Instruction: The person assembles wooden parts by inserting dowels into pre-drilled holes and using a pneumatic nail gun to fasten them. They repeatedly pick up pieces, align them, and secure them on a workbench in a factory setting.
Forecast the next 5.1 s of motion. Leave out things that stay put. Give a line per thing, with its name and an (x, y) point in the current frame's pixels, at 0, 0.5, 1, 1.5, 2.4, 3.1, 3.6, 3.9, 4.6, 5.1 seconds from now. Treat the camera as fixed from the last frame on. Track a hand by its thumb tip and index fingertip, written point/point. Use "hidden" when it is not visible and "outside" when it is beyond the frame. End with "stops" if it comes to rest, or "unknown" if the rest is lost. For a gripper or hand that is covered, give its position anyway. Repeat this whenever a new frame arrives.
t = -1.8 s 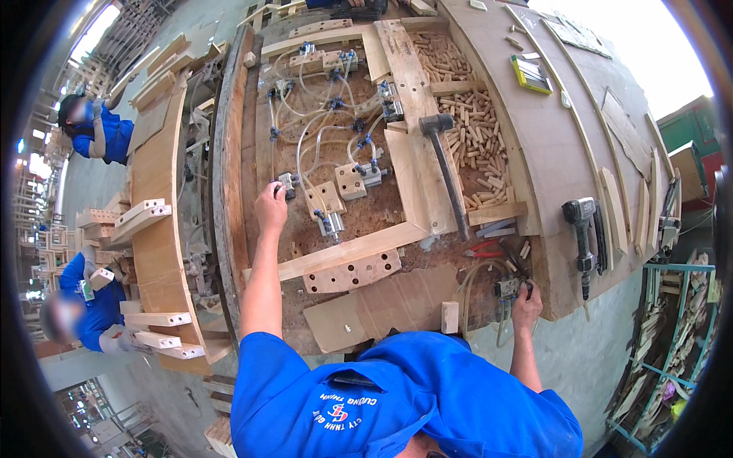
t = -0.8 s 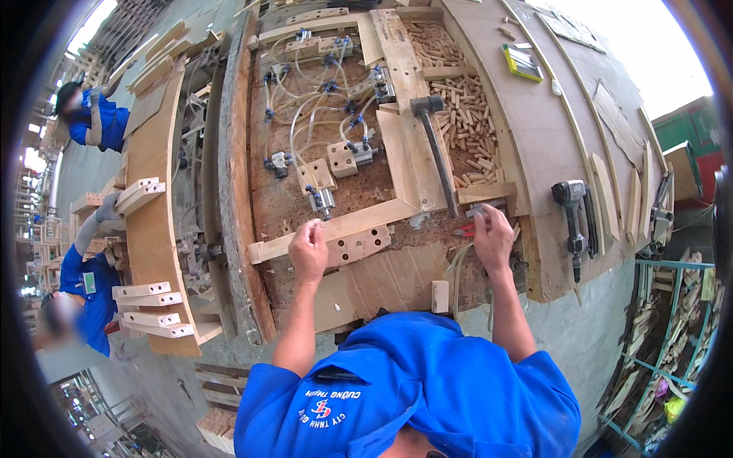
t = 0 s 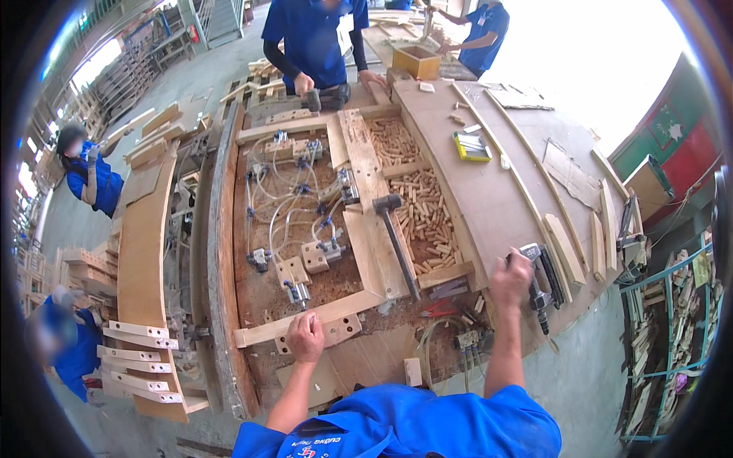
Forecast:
pneumatic nail gun: (536, 281) (538, 269) (423, 304) (402, 296) (402, 297) (504, 295) (535, 273) (531, 281) stops
left hand: (316, 315)/(314, 313) (323, 315)/(321, 311) (407, 319)/(401, 306) (397, 313)/(400, 309) (397, 315)/(398, 309) (320, 278)/(314, 269) (259, 255)/(259, 255) (274, 295)/(272, 295) (290, 303)/(285, 308) (286, 302)/(282, 307)
right hand: (498, 260)/(514, 247) (532, 274)/(542, 258) (416, 298)/(417, 306) (386, 297)/(394, 305) (386, 301)/(394, 308) (488, 294)/(497, 289) (526, 277)/(544, 259) (515, 294)/(528, 280) (486, 331)/(490, 330) (484, 330)/(488, 329)

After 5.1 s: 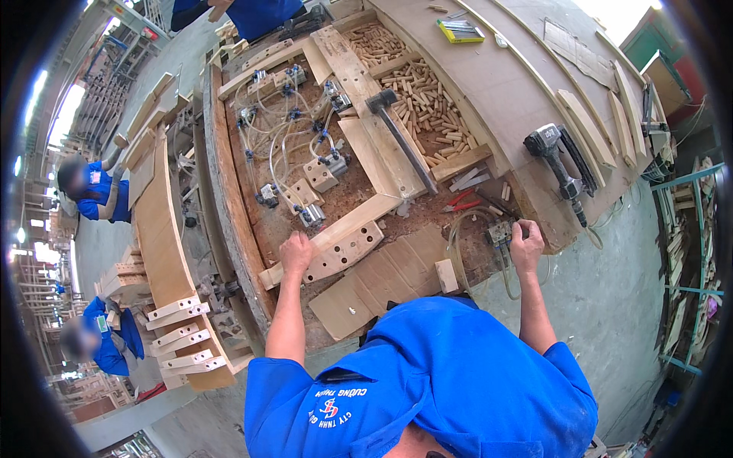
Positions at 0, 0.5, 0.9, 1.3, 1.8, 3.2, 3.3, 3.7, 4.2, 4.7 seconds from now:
L-shaped wooden assembly: (366, 213) (358, 207) (360, 58) (441, 12) (480, 7) outside outside hidden hidden hidden
long mitered wooden rail: hidden hidden hidden hidden hidden (328, 250) (354, 254) (369, 285) stops
short mitered wooden rail: hidden hidden hidden hidden hidden (357, 247) (382, 251) (398, 272) (397, 277) (400, 278)
left hand: (304, 229)/(302, 236) (281, 219)/(284, 235) (339, 149)/(354, 162) (372, 118)/(383, 121) (284, 249)/(292, 247) (351, 269)/(327, 249) (369, 272)/(344, 252) (398, 291)/(377, 271) stops
right hand: (516, 222)/(520, 220) (510, 223)/(513, 215) (370, 238)/(379, 193) (465, 110)/(479, 107) (481, 40)/(490, 41) (454, 159)/(456, 153) (454, 156)/(455, 150) (445, 148)/(440, 145) (429, 254)/(429, 251) (422, 262)/(422, 259)

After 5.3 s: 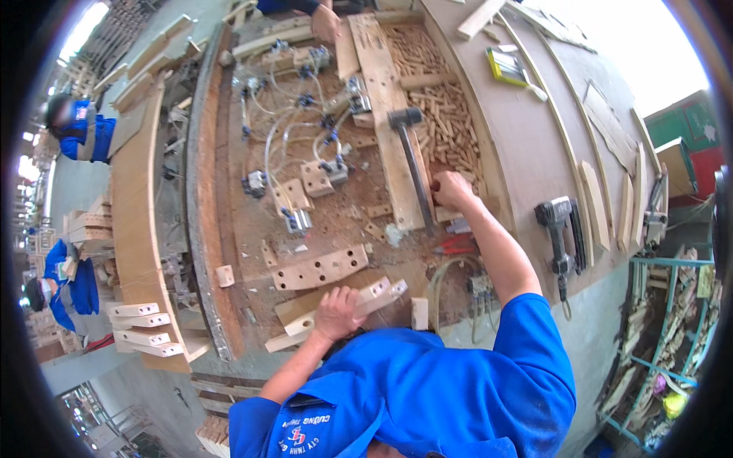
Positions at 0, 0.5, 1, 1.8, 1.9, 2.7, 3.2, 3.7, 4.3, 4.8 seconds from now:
long mitered wooden rail: (341, 306) (342, 306) (340, 304) (341, 309) (352, 298) (308, 244) (330, 257) (290, 118) (311, 251) (314, 248)
short mitered wooden rail: (373, 302) (375, 302) (374, 301) (377, 301) (392, 287) (412, 189) (396, 219) (398, 179) (368, 176) (374, 176)
wooden dowel: (393, 292) (394, 291) (393, 291) hidden hidden (361, 237) hidden hidden hidden hidden
wooden dowel: hidden (428, 261) (406, 283) hidden hidden (354, 204) hidden hidden hidden hidden
left hand: (365, 315)/(358, 293) (362, 314)/(355, 291) (364, 313)/(354, 290) (369, 312)/(354, 291) (382, 303)/(360, 280) (334, 285)/(291, 216) (332, 297)/(300, 221) (301, 221)/(265, 163) (303, 271)/(295, 244) (266, 280)/(269, 251)
right hand: (436, 191)/(437, 187) (437, 260)/(432, 252) (409, 283)/(411, 281) (422, 278)/(424, 272) (404, 292)/(407, 269) (419, 271)/(434, 193) (418, 290)/(425, 228) (359, 197)/(383, 160) (381, 258)/(380, 255) (453, 262)/(455, 256)

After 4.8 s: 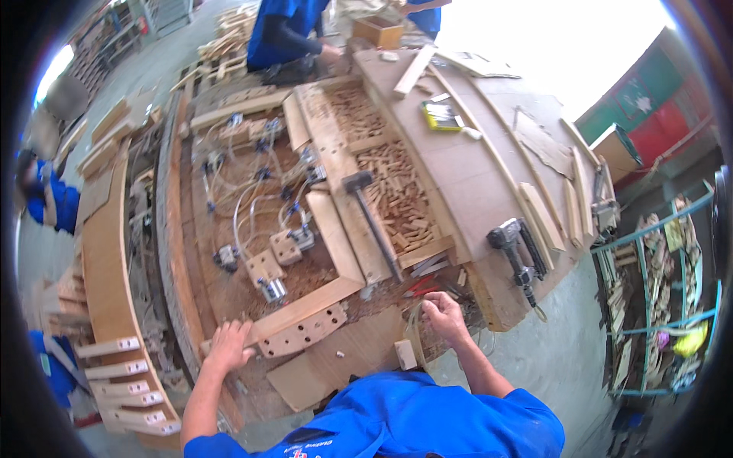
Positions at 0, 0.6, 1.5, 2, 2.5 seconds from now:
left hand: (251, 351)/(249, 323) (246, 317)/(242, 309) (259, 301)/(257, 301) (322, 321)/(317, 324) (324, 317)/(316, 323)
right hand: (423, 301)/(423, 296) (485, 302)/(486, 303) (472, 296)/(471, 298) stops

